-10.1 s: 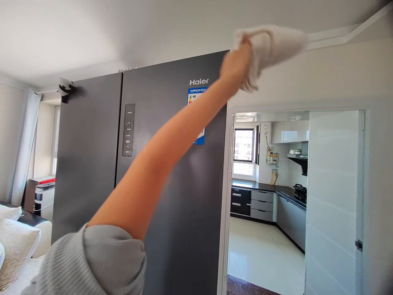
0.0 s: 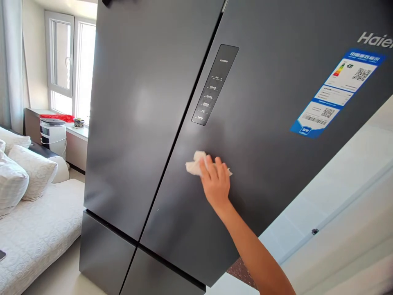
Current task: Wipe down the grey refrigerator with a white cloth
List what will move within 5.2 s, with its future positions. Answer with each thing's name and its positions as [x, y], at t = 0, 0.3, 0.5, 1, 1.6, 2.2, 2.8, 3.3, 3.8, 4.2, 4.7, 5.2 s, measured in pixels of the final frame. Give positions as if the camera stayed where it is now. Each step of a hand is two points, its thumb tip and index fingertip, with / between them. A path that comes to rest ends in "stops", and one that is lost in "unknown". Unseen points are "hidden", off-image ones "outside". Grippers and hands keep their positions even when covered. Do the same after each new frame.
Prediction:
white cloth: [201, 166] [182, 177] [174, 187] [179, 125] [141, 273] [173, 229] [190, 203] [154, 245] [189, 238] [151, 250] outside [132, 265]
right hand: [199, 173]/[196, 163] [173, 180]/[171, 174] [167, 191]/[165, 186] [167, 134]/[168, 122] [142, 262]/[134, 267] [167, 234]/[163, 231] [182, 217]/[179, 204] [160, 256]/[153, 250] [190, 251]/[185, 242] [150, 262]/[141, 256] outside [137, 274]/[130, 267]

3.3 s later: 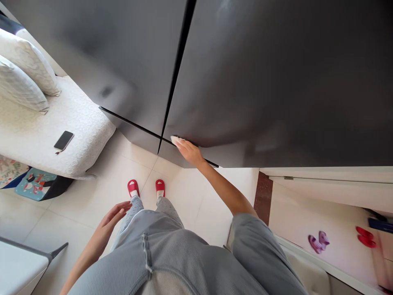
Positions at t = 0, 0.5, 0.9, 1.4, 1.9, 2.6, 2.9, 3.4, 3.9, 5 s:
white cloth: [176, 140] [216, 141] [174, 142] [217, 173] [160, 149] [104, 114] [132, 124] [181, 148] [220, 168] [100, 115]
left hand: [124, 208]/[129, 203] [139, 210]/[144, 206] [134, 221]/[138, 214] [135, 218]/[141, 211] [108, 212]/[118, 206] [10, 199]/[33, 198] [25, 192]/[45, 191] [73, 199]/[84, 196] [119, 208]/[124, 207] unknown
right hand: [183, 148]/[176, 143] [215, 150]/[210, 143] [174, 149]/[166, 145] [219, 180]/[209, 171] [165, 154]/[159, 150] [105, 118]/[103, 111] [133, 131]/[129, 123] [181, 153]/[180, 145] [217, 172]/[226, 166] [105, 117]/[104, 108]

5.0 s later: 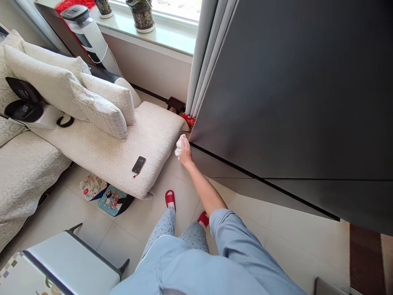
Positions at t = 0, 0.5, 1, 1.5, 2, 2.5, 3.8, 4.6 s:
white cloth: [180, 146] [226, 170] [269, 207] [342, 158] [240, 191] [241, 167] [193, 144] [186, 144]
right hand: [184, 148]/[183, 139] [227, 172]/[223, 166] [288, 206]/[278, 194] [310, 157]/[295, 142] [248, 190]/[249, 182] [230, 169]/[238, 161] [188, 149]/[184, 143] [184, 149]/[180, 143]

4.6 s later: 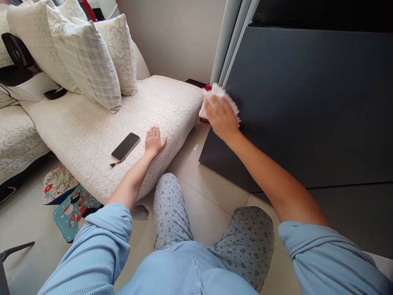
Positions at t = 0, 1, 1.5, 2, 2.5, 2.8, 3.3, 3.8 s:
white cloth: [218, 102] outside [371, 86] [339, 159] outside outside [253, 160] [260, 127]
right hand: [212, 112]/[204, 103] outside [345, 104]/[336, 85] [322, 165]/[308, 155] [385, 177]/outside [381, 120]/outside [254, 163]/[240, 156] [247, 137]/[236, 127]

